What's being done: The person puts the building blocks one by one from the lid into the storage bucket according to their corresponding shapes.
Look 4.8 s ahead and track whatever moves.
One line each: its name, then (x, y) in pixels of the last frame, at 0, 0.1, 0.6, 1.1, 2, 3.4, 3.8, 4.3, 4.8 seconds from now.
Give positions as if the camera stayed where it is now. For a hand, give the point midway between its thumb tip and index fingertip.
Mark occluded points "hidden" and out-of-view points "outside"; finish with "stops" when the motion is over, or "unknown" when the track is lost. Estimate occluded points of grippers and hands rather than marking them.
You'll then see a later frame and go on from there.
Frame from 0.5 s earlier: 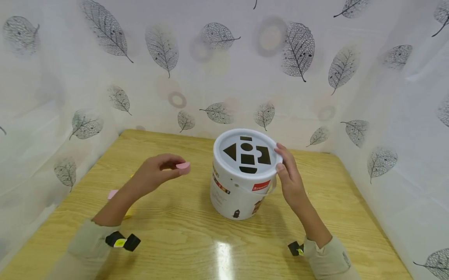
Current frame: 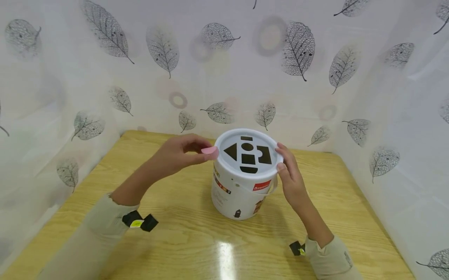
pink semicircular block: (210, 152) (218, 153) (247, 163) (251, 167) hidden hidden hidden hidden hidden
yellow cube block: (138, 178) (138, 178) (138, 178) (138, 178) hidden (138, 179) (140, 178) (155, 170) (179, 166)
left hand: (212, 154) (219, 154) (248, 165) (252, 169) (189, 151) (137, 178) (139, 177) (153, 169) (177, 165)

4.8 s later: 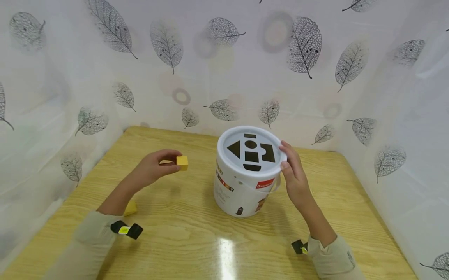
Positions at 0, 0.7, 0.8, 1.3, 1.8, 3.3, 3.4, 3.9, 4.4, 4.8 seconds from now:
yellow cube block: (182, 163) (212, 145) (217, 143) (244, 147) (254, 153) hidden hidden hidden hidden hidden
left hand: (180, 162) (209, 145) (215, 143) (242, 148) (251, 154) (183, 139) (174, 141) (133, 163) (117, 183) (120, 188)

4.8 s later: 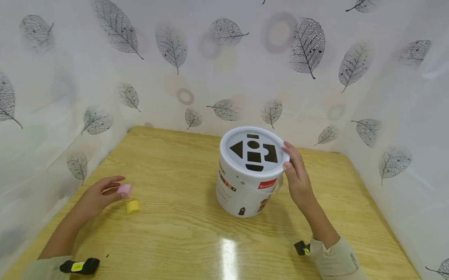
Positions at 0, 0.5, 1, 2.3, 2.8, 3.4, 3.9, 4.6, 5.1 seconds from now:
pink cube block: (125, 191) (128, 190) (134, 186) (178, 151) (209, 142) (248, 144) (257, 150) hidden hidden
left hand: (125, 185) (129, 187) (134, 185) (177, 152) (208, 143) (248, 145) (258, 153) (252, 150) (215, 151)

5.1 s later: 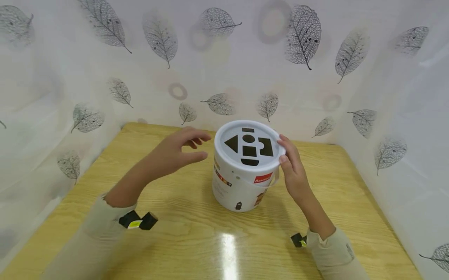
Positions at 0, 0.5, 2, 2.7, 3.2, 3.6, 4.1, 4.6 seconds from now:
yellow semicircular block: (127, 205) (127, 205) (129, 204) (141, 191) (174, 163) (205, 151) (232, 145) (253, 155)
left hand: (209, 148) (152, 169) (131, 203) (144, 187) (180, 164) (211, 154) (237, 148) (256, 158)

